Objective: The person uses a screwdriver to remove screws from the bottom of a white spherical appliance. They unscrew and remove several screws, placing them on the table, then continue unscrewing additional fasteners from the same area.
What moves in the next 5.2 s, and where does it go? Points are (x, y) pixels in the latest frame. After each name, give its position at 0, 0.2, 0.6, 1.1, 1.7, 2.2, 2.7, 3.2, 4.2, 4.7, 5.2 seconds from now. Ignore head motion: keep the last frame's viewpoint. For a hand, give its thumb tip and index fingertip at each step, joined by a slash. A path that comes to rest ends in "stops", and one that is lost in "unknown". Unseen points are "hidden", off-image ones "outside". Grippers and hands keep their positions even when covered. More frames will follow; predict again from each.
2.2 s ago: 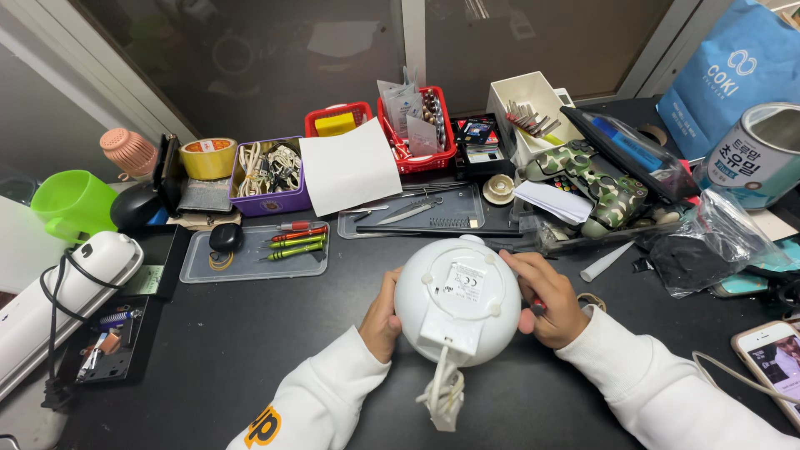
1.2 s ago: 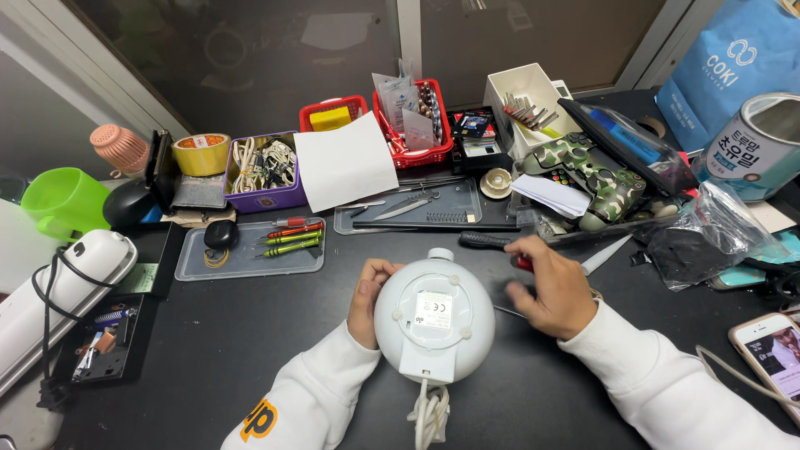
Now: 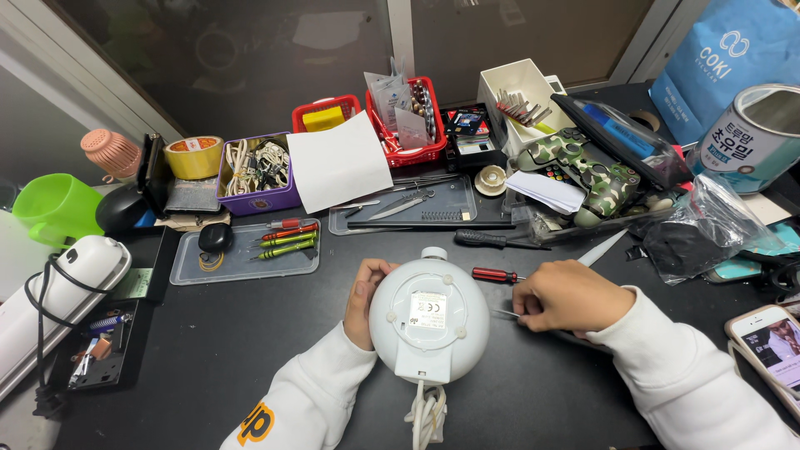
flat metal pry tool: (550, 328) (559, 324) (543, 291) (528, 258) (587, 245) stops
small dark tape roll: (583, 298) (583, 298) (583, 298) (583, 298) (588, 291) (601, 269) (611, 253) stops
flat pink plastic piece: hidden (585, 328) (585, 328) (585, 328) (599, 324) (613, 307) (628, 290) stops
translucent plastic cone nozzle: (601, 249) (601, 249) (601, 249) (601, 249) (601, 249) (581, 239) (589, 236) stops
right hand: (528, 323)/(527, 317) (528, 301)/(524, 296) (545, 258)/(542, 252) (541, 261)/(541, 255) (592, 316)/(594, 294) (621, 279)/(610, 259) (515, 265)/(512, 258) (459, 288)/(454, 282) (442, 276)/(454, 270) stops

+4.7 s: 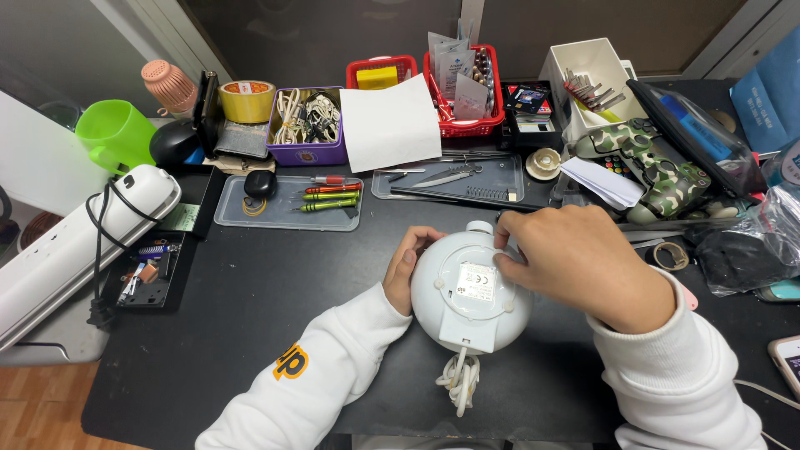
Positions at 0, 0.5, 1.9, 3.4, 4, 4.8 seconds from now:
left hand: (406, 248)/(438, 238) (406, 249)/(437, 240) (408, 251)/(438, 240) (418, 256)/(454, 234) stops

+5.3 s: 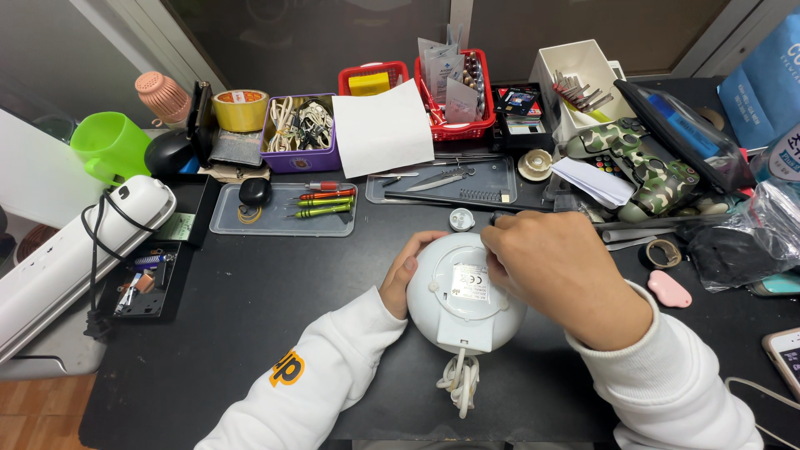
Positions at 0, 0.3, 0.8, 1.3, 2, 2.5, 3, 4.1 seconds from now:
right hand: (504, 252)/(506, 256) (501, 261)/(490, 256) (500, 268)/(480, 254) (496, 262)/(479, 252) (498, 265)/(478, 250) (494, 258)/(477, 250) (494, 259)/(476, 251) (494, 267)/(473, 250)

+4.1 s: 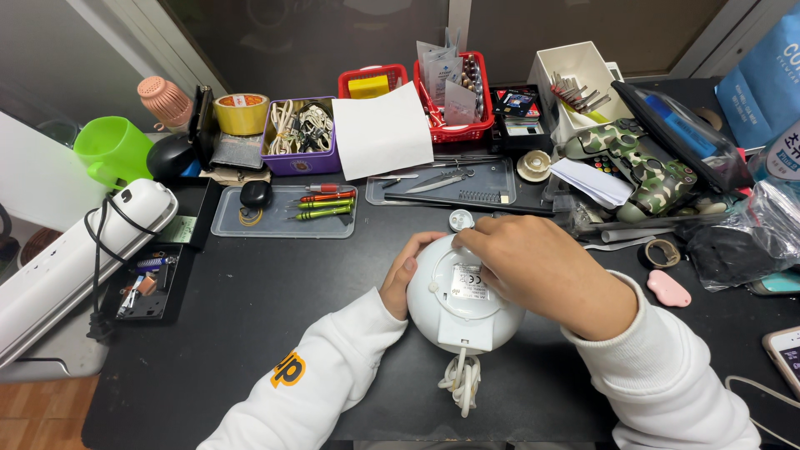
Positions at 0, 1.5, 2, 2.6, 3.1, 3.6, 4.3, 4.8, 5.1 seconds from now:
left hand: (410, 258)/(445, 235) (409, 258)/(444, 234) (410, 257)/(444, 234) (409, 258)/(444, 234) (413, 258)/(447, 236) (411, 259)/(448, 237) (413, 261)/(446, 238) (419, 282)/(442, 235) (414, 279)/(434, 235)
right hand: (493, 267)/(471, 250) (493, 266)/(473, 250) (491, 253)/(476, 252) (491, 254)/(476, 253) (489, 251)/(469, 242) (499, 251)/(477, 244) (516, 276)/(491, 271) (529, 259)/(524, 272) (516, 283)/(510, 272)

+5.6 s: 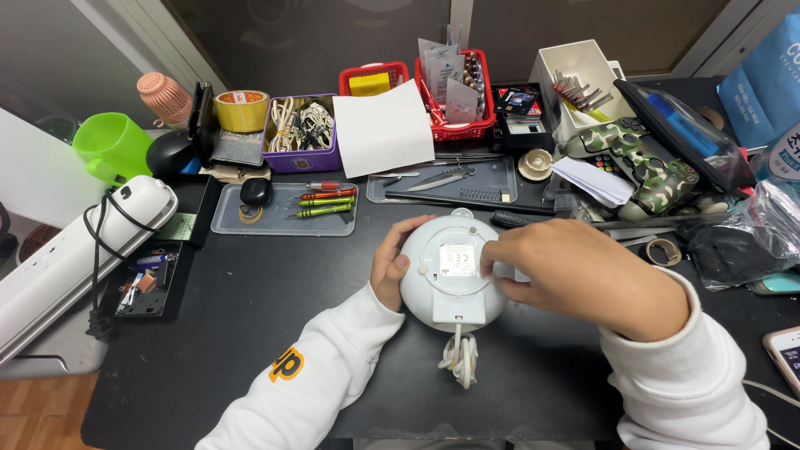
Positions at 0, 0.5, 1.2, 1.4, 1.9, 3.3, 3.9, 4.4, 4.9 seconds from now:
right hand: (506, 283)/(499, 278) (504, 281)/(500, 276) (501, 283)/(503, 276) (498, 284)/(499, 278) (499, 284)/(497, 278) (506, 280)/(508, 276) (508, 275)/(515, 277) stops

